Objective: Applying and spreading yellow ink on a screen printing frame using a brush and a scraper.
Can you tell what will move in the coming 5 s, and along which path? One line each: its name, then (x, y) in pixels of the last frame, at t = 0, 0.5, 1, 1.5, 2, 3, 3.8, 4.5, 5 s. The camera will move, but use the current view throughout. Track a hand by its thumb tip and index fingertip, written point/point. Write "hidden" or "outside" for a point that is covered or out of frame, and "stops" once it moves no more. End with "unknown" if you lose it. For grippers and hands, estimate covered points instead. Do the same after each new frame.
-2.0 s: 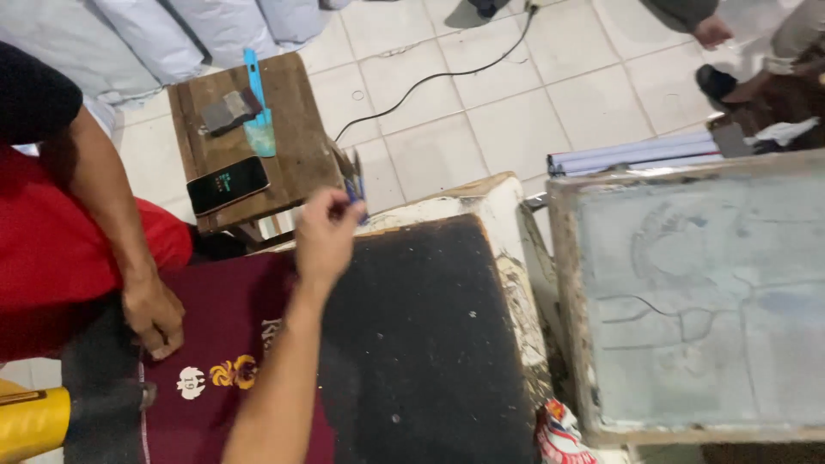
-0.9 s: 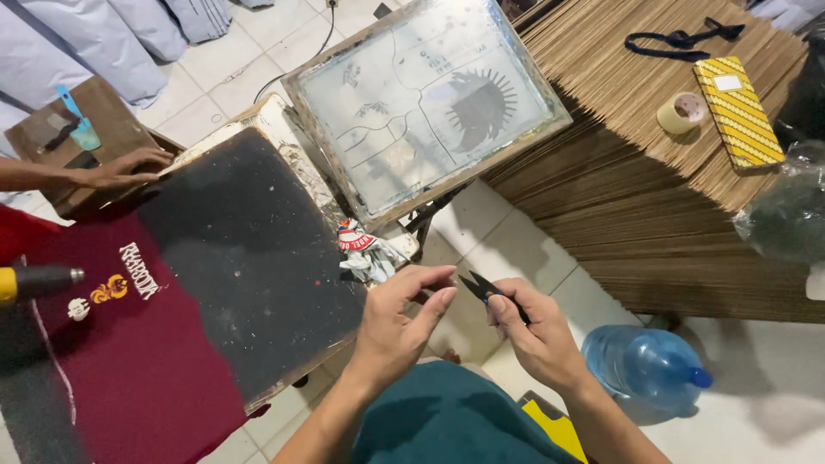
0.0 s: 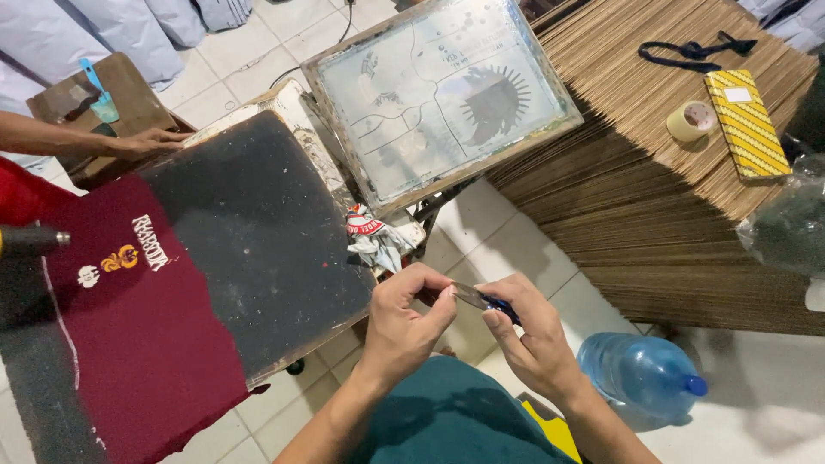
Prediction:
blue-handled thread snips: (485, 300) (481, 311) (497, 301) (507, 308) (499, 268) (496, 207) (443, 178) (416, 167) (416, 166)
left hand: (451, 288)/(453, 294) (448, 301)/(447, 306) (458, 297)/(467, 299) (478, 298)/(468, 314) (423, 277)/(426, 282) (475, 268)/(478, 277) (401, 134)/(401, 126) (410, 127)/(402, 130) (406, 122)/(410, 113)
right hand: (488, 313)/(476, 291) (483, 326)/(476, 299) (519, 302)/(491, 307) (526, 299)/(500, 310) (508, 254)/(491, 269) (501, 202)/(490, 213) (447, 175)/(439, 178) (420, 164)/(407, 167) (426, 160)/(403, 166)

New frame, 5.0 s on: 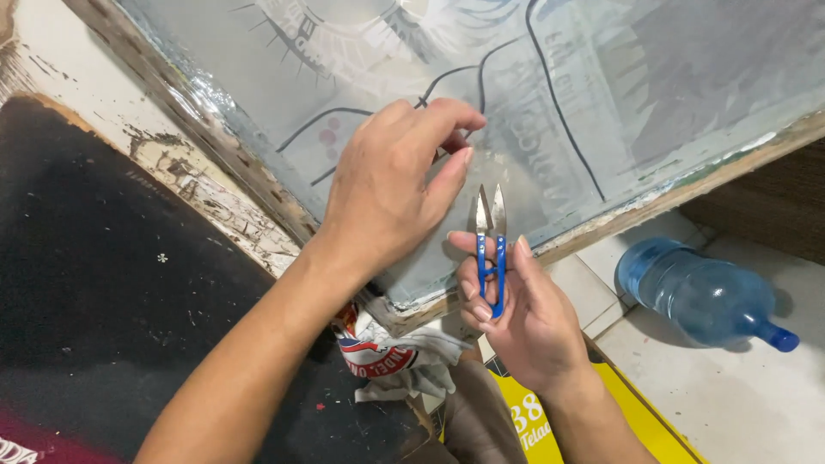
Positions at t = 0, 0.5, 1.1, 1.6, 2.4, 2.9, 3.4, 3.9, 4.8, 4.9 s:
blue-handled thread snips: (491, 250) (486, 245) (483, 237) (519, 256) (560, 265) (552, 294) (494, 257) (566, 226) (572, 139) (568, 134)
left hand: (465, 157)/(478, 129) (471, 152)/(478, 151) (464, 145)/(457, 163) (481, 119)/(504, 90) (473, 137)/(455, 144) (489, 149)/(495, 112) (501, 133)/(482, 135) (509, 131)/(501, 121) (503, 122)/(491, 138) (496, 122)/(484, 141)
right hand: (517, 242)/(453, 240) (504, 245)/(455, 245) (499, 234)/(456, 240) (535, 257)/(487, 256) (570, 270)/(527, 260) (530, 259)/(529, 244) (484, 214)/(485, 185) (535, 215)/(557, 159) (559, 139)/(566, 123) (555, 139)/(566, 121)

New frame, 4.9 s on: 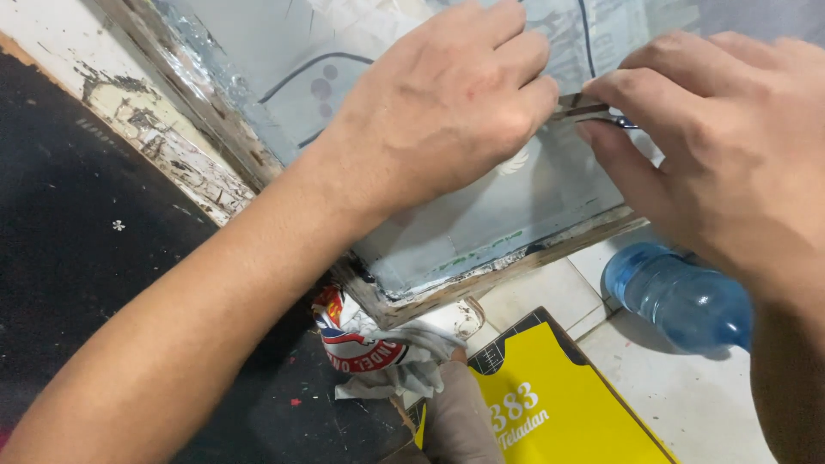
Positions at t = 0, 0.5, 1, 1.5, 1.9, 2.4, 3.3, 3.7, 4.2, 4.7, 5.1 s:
blue-handled thread snips: (596, 111) (592, 112) (634, 127) (566, 187) (569, 183) (570, 186) (554, 202) stops
left hand: (517, 90)/(503, 110) (531, 84)/(508, 113) (532, 91)/(509, 114) (523, 93)/(505, 115) (547, 99)/(508, 110) (540, 94)/(495, 113) (527, 111)/(495, 103) (525, 107)/(519, 105) (566, 80)/(536, 95) (544, 87)/(522, 91) (550, 85)/(520, 113)
right hand: (580, 117)/(596, 96) (575, 110)/(584, 98) (600, 145)/(614, 98) (619, 151)/(552, 125) (611, 143)/(549, 112) (600, 138)/(545, 111) (593, 152)/(529, 125) (592, 160)/(524, 129) (589, 165)/(538, 142) (589, 162)/(530, 134) (601, 169)/(543, 142)

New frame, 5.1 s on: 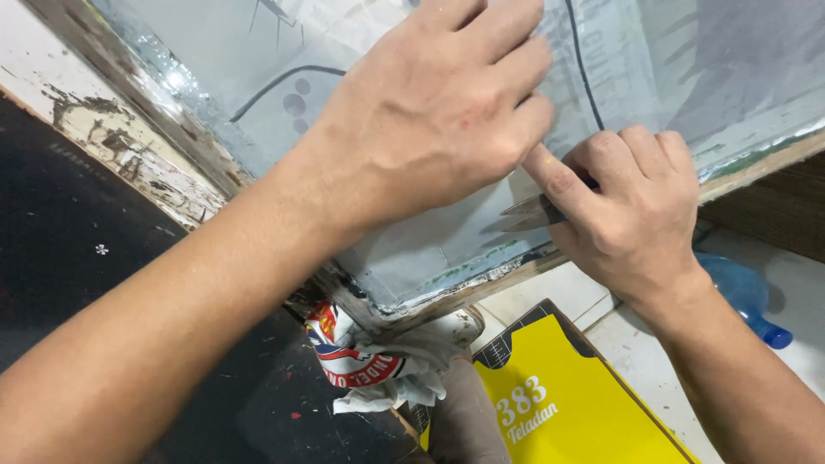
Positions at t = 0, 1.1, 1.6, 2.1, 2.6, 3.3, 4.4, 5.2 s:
blue-handled thread snips: (543, 210) (564, 219) (563, 219) (565, 218) (566, 220) (570, 219) (568, 215) (567, 212)
left hand: (531, 86)/(500, 118) (514, 110)/(486, 132) (504, 104)/(481, 129) (506, 110)/(478, 129) (507, 84)/(474, 120) (516, 71)/(480, 109) (499, 89)/(472, 115) (498, 102)/(472, 122)
right hand: (593, 170)/(530, 144) (594, 171)/(549, 146) (595, 171)/(549, 146) (609, 175)/(549, 145) (610, 194)/(554, 146) (612, 193)/(553, 146) (608, 186)/(554, 140) (607, 181)/(552, 139)

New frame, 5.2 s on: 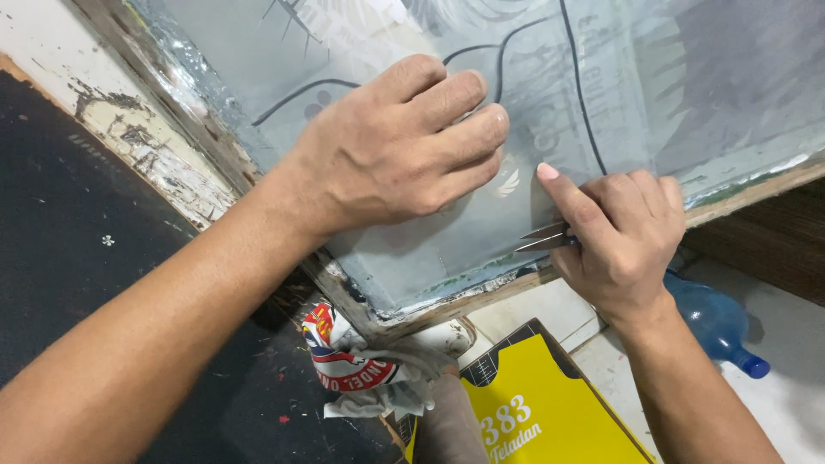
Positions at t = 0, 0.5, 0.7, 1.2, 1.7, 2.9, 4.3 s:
blue-handled thread snips: (558, 235) (557, 234) (558, 234) (558, 234) (560, 234) (564, 233) outside
left hand: (502, 132)/(476, 148) (501, 130)/(474, 146) (501, 133)/(475, 148) (495, 136)/(474, 152) (491, 136)/(466, 154) (475, 151)/(453, 168) (398, 449)/(385, 402)
right hand: (596, 208)/(547, 167) (595, 198)/(547, 166) (594, 204)/(547, 166) (593, 210)/(547, 167) (596, 213)/(547, 166) (594, 208)/(549, 166) outside

